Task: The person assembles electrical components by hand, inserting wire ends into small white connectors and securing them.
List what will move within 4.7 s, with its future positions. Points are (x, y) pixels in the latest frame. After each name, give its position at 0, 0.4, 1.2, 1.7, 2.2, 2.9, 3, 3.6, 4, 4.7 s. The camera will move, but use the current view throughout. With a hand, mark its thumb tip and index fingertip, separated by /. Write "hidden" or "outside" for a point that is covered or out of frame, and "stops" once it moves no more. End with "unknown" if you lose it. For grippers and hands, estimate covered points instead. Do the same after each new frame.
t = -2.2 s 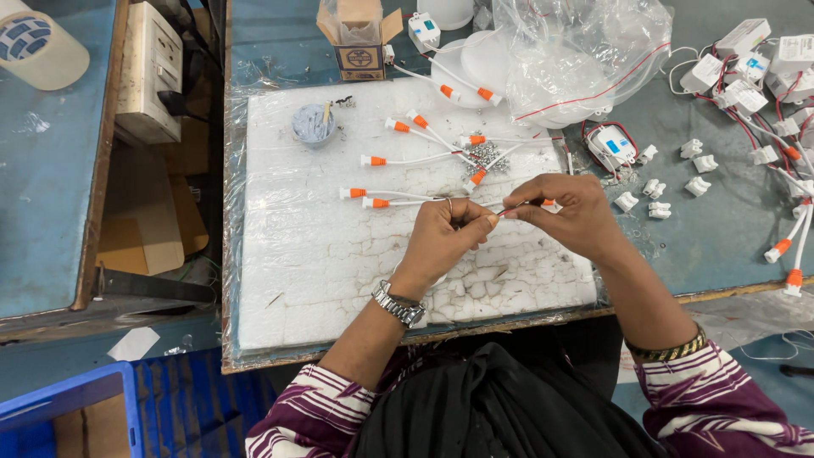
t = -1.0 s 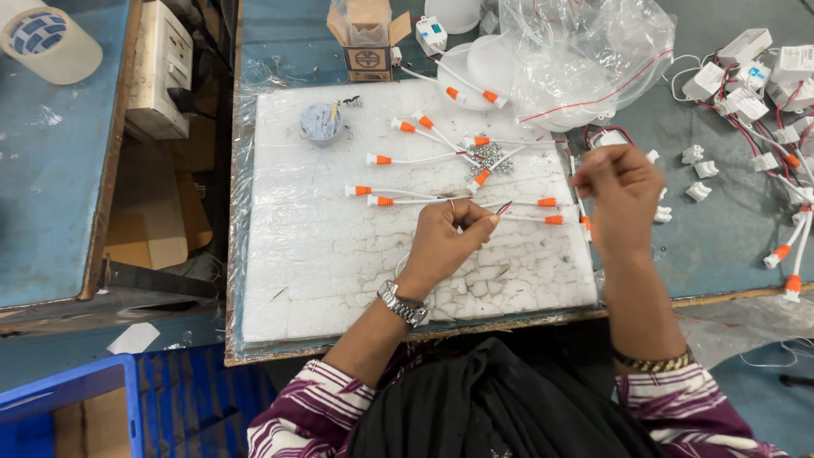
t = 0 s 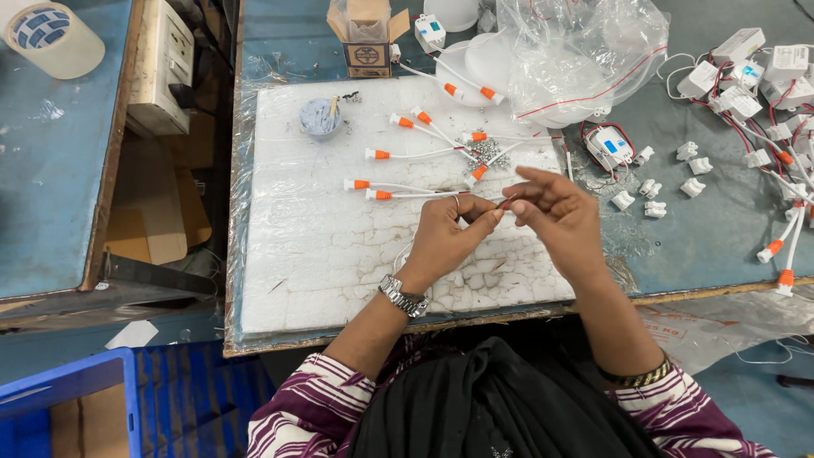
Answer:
white LED driver with red and black wires: (504, 204) (506, 213) (507, 213) (503, 211) (505, 215) (506, 215) (507, 215) (400, 265) stops
left hand: (498, 215)/(498, 213) (504, 222)/(503, 219) (501, 219)/(503, 218) (499, 217)/(503, 213) (498, 221)/(504, 219) (500, 222)/(503, 221) (498, 223)/(501, 221) (499, 228)/(501, 227) stops
right hand: (517, 204)/(516, 183) (525, 200)/(517, 206) (531, 203)/(518, 197) (511, 212)/(507, 202) (515, 214)/(512, 212) (518, 216)/(521, 211) (516, 217)/(522, 212) (520, 213)/(512, 219) (512, 218)/(509, 223) (508, 218)/(504, 224)

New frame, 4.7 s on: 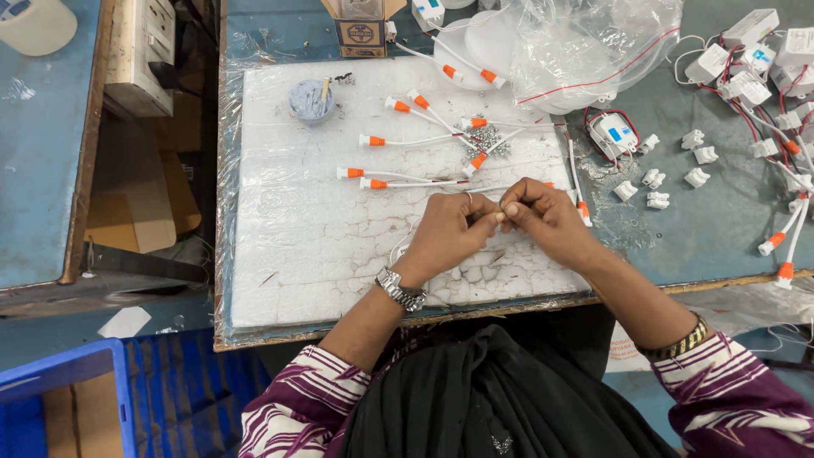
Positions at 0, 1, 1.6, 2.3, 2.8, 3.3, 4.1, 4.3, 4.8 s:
white LED driver with red and black wires: (399, 254) (509, 199) (474, 237) (435, 259) (506, 212) (509, 220) (405, 252) (402, 255) (437, 257)
small white push connector: (625, 191) (625, 191) (627, 192) (531, 212) (527, 210) (528, 214) (526, 213) (526, 214) (538, 210)
left hand: (501, 217)/(500, 221) (502, 207)/(504, 210) (477, 208)/(496, 193) (486, 189)/(494, 191) (498, 212)/(496, 215) (502, 218)/(497, 227) (505, 216)/(498, 223) (507, 219)/(497, 216) (475, 191)/(484, 194)
right hand: (509, 207)/(504, 213) (567, 188)/(565, 178) (623, 197)/(631, 176) (526, 221)/(524, 201) (527, 219)/(523, 196) (525, 228)/(524, 199) (517, 224)/(518, 202) (520, 226)/(520, 202) (543, 212)/(535, 193)

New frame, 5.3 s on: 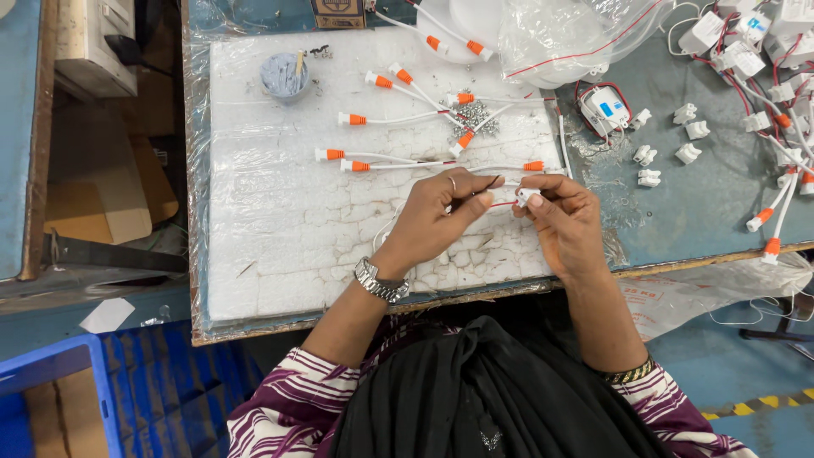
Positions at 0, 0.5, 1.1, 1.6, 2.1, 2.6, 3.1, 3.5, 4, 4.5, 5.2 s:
white LED driver with red and black wires: (384, 238) (386, 242) (390, 243) (392, 242) (388, 243) (387, 240) (390, 240) (389, 244) (426, 240) (420, 247) (444, 191)
small white push connector: (527, 197) (519, 198) (514, 198) (513, 199) (514, 204) (515, 197) (521, 196) (491, 187) (458, 152) (459, 156) (457, 162)
white cable with orange plug: (565, 155) (565, 155) (565, 155) (565, 155) (565, 155) (565, 155) (565, 155) (565, 155) (577, 174) (538, 154) (501, 205)
left hand: (486, 199)/(492, 185) (485, 200)/(483, 200) (495, 212)/(489, 208) (499, 215)/(496, 210) (496, 210)/(486, 208) (493, 203)/(488, 206) (501, 210)/(496, 208) (487, 200)/(491, 195) (469, 178)/(456, 174) (474, 187)/(472, 176) (485, 206)/(482, 200)
right hand: (534, 198)/(528, 181) (526, 200)/(519, 183) (515, 204)/(515, 176) (511, 206)/(526, 183) (515, 210)/(519, 171) (517, 201)/(520, 174) (516, 202)/(529, 180) (553, 181)/(559, 163) (563, 131)/(572, 125) (547, 162)/(552, 159) (509, 204)/(510, 200)

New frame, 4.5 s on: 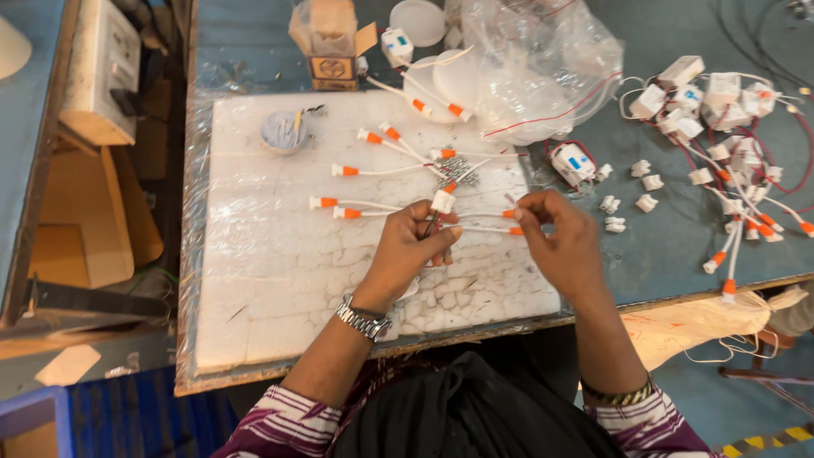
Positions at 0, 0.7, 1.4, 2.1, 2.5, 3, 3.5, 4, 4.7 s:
white LED driver with red and black wires: (407, 288) (429, 235) (401, 282) (442, 238) (442, 237) (372, 276) (375, 278) stops
small white push connector: (443, 202) (442, 208) (427, 197) (458, 217) (459, 215) (481, 238) (482, 235) (479, 229) (460, 215)
white cable with orange plug: (516, 206) (480, 253) (515, 255) (498, 264) (501, 264) (539, 266) (537, 262) (534, 261) (549, 257)
left hand: (457, 231)/(455, 221) (468, 249)/(464, 242) (454, 233)/(455, 233) (462, 262)/(467, 258) (468, 261)/(467, 258) (473, 273)/(469, 269) (473, 261)/(473, 249) (471, 257)/(474, 240) (472, 242)/(463, 212)
right hand: (521, 209)/(526, 206) (490, 247)/(490, 243) (513, 250)/(508, 243) (498, 258)/(495, 249) (498, 258)/(498, 250) (512, 265)/(503, 261) (509, 253)/(508, 249) (508, 250)/(508, 245) (523, 250)/(520, 239)

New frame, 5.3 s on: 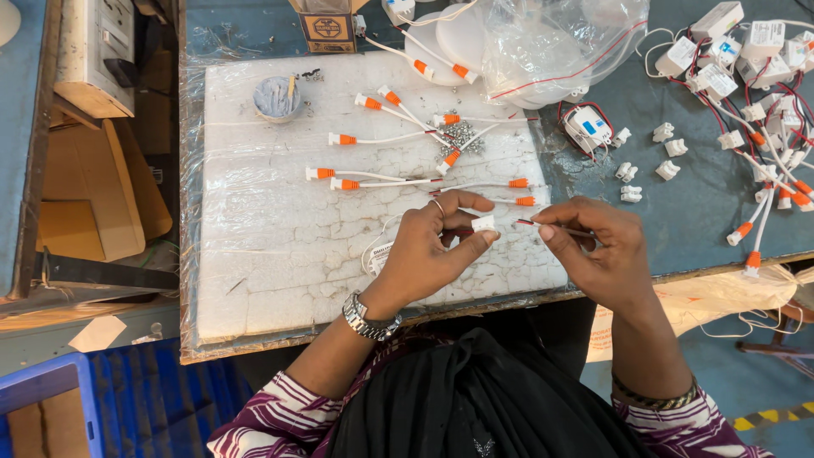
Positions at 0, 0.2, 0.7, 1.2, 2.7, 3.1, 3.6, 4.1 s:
small white push connector: (483, 224) (482, 230) (462, 228) (459, 233) (478, 246) (475, 244) (468, 231) (461, 229)
white cable with orange plug: (575, 232) (572, 236) (536, 255) (503, 269) (518, 250) (514, 248) (528, 245) (498, 234)
left hand: (491, 240)/(485, 215) (498, 250)/(488, 227) (494, 236)/(492, 231) (493, 232)/(492, 229) (496, 263)/(491, 252) (493, 263)/(491, 248) (476, 242)/(476, 225) (469, 242)/(466, 227)
right hand: (541, 229)/(541, 221) (534, 233)/(537, 226) (508, 241)/(509, 235) (509, 230)/(505, 227) (518, 250)/(524, 244) (513, 248)/(521, 243) (505, 240)/(502, 233) (500, 232)/(496, 226)

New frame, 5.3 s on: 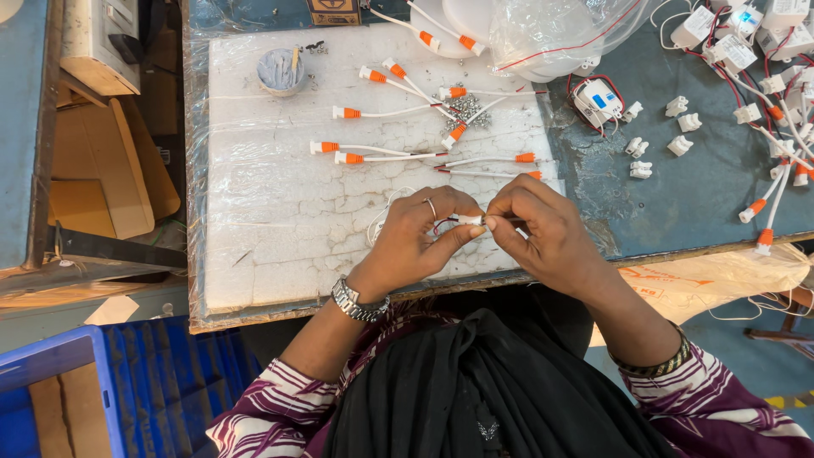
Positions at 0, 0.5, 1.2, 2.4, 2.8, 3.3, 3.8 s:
white LED driver with red and black wires: (378, 233) (376, 235) (373, 233) (410, 229) (501, 209) (810, 5) hidden
small white push connector: (469, 220) (474, 217) (473, 199) (522, 221) hidden hidden hidden
white cable with orange plug: (519, 232) (500, 218) (523, 205) (564, 226) (603, 190) hidden hidden
left hand: (480, 233)/(475, 215) (483, 231)/(478, 210) (482, 213)/(478, 184) (426, 251)/(415, 201) (488, 239)/(493, 207) (462, 226)/(462, 184) (472, 228)/(472, 198)
right hand: (487, 222)/(495, 217) (494, 219)/(497, 213) (497, 199)/(500, 196) (528, 237)/(532, 174) (504, 239)/(505, 175) outside (635, 132)/(656, 98)

